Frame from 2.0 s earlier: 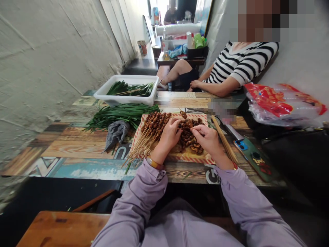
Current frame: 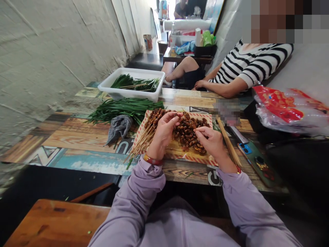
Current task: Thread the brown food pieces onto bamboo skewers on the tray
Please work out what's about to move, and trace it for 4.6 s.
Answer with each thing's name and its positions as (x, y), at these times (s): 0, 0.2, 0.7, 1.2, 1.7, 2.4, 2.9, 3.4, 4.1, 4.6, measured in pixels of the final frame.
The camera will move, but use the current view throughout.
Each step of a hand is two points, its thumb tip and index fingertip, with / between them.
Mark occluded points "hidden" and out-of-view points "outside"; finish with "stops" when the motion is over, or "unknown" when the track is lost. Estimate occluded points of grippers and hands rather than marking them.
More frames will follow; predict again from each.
bamboo skewer with brown food pieces: (191, 124) (192, 124) (191, 126) (192, 126) (193, 125) (189, 126) (191, 127) (190, 130) (190, 130) (194, 133)
left hand: (180, 118)/(178, 115) (183, 119)/(181, 117) (189, 126)/(188, 122) (191, 126)/(191, 123) (190, 125)/(190, 121) (182, 119)/(182, 115) (181, 119)/(180, 115) (179, 118)/(178, 115) (179, 118)/(177, 116) (177, 115)/(174, 116)
right hand: (196, 133)/(194, 133) (197, 132)/(194, 133) (195, 133)/(193, 135) (195, 132)/(193, 135) (195, 131)/(194, 135) (194, 133)/(191, 136) (195, 132)/(194, 136) (194, 136)/(193, 139) (195, 136)/(194, 140) (201, 138)/(201, 142)

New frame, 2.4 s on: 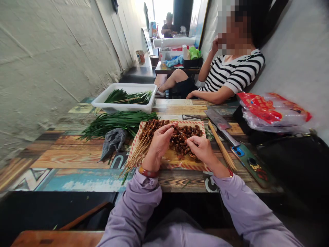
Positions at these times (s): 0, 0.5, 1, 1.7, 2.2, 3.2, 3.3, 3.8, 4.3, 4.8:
bamboo skewer with brown food pieces: (182, 134) (184, 135) (183, 138) (184, 138) (188, 141) stops
left hand: (174, 129)/(174, 125) (174, 129)/(173, 125) (172, 128)/(171, 125) (172, 128)/(170, 126) (169, 125)/(167, 126) (169, 124)/(167, 128) (169, 124)/(168, 128) (170, 124)/(168, 128) (171, 125)/(168, 128) (173, 126)/(169, 128)
right hand: (187, 141)/(185, 145) (189, 140)/(189, 144) (188, 144)/(187, 147) (189, 144)/(189, 148) (194, 145)/(195, 149) (195, 148)/(195, 152) (196, 148)/(195, 152) (195, 148)/(194, 152) (194, 148)/(193, 152) (193, 148)/(192, 152)

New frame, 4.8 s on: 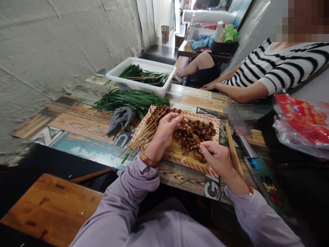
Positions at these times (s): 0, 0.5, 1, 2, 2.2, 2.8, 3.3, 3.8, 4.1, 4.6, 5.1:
bamboo skewer with brown food pieces: (195, 137) (194, 136) (198, 133) (197, 131) (198, 130) (195, 132) (195, 133) (196, 133) (196, 135) stops
left hand: (184, 117)/(180, 118) (186, 117)/(181, 119) (195, 126)/(196, 124) (197, 129)/(194, 129) (198, 130)/(196, 130) (190, 120)/(190, 120) (190, 121)/(193, 121) (193, 123)/(196, 123) (180, 113)/(181, 115) (179, 112)/(179, 116) (181, 116)/(180, 113)

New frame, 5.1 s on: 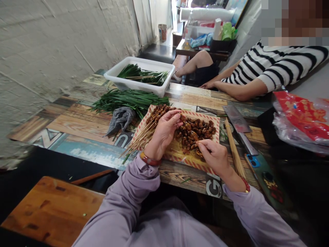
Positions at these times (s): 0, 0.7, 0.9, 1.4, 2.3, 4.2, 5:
bundle of bare bamboo skewers: (234, 150) (234, 150) (234, 150) (234, 150) (234, 150) (234, 150) (233, 143)
left hand: (181, 115)/(180, 113) (182, 116)/(180, 115) (183, 116)/(180, 115) (182, 113)/(181, 110) (186, 116)/(186, 116) (150, 155)/(161, 145) (188, 145)/(191, 141)

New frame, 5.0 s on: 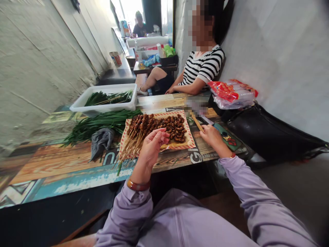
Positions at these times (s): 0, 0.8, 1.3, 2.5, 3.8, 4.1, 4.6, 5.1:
bundle of bare bamboo skewers: (198, 124) (179, 103) (182, 104) (199, 97) (189, 114) stops
single bare bamboo skewer: hidden hidden hidden (166, 120) (170, 120) (171, 117) (173, 123) (184, 108)
left hand: (162, 132)/(165, 130) (170, 119)/(165, 111) (174, 125)/(169, 112) (166, 125)/(160, 112) (162, 121)/(156, 110) (158, 121)/(152, 110) (147, 116)/(139, 110) (155, 118)/(151, 111)
right hand: (201, 132)/(200, 129) (176, 110)/(178, 109) (177, 114)/(180, 110) (195, 106)/(196, 100) (177, 120)/(175, 122) (179, 118)/(177, 118) (172, 124)/(171, 126) (171, 120)/(174, 125)

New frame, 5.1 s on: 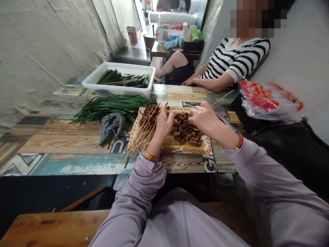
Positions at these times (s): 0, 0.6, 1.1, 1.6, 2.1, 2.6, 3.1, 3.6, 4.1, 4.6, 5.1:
single bare bamboo skewer: (210, 106) (206, 105) (196, 104) (203, 104) (207, 106) (198, 111) (202, 111) (197, 118) (210, 109) (218, 119) (221, 115)
left hand: (174, 112)/(169, 102) (169, 107)/(164, 102) (169, 108)/(165, 102) (174, 113)/(172, 105) (176, 113)/(173, 105) (175, 111)/(173, 105) (175, 111)/(173, 105) (175, 112)/(173, 105) (175, 112)/(173, 105) (179, 114)/(178, 106) (185, 124)/(186, 120)
right hand: (191, 117)/(193, 124) (190, 118)/(191, 121) (179, 112)/(179, 114) (188, 112)/(188, 113) (192, 113)/(191, 115) (179, 121)/(178, 124) (183, 120)/(184, 121) (179, 130)/(179, 132) (192, 115)/(191, 116) (206, 123)/(203, 124) (216, 117)/(210, 115)

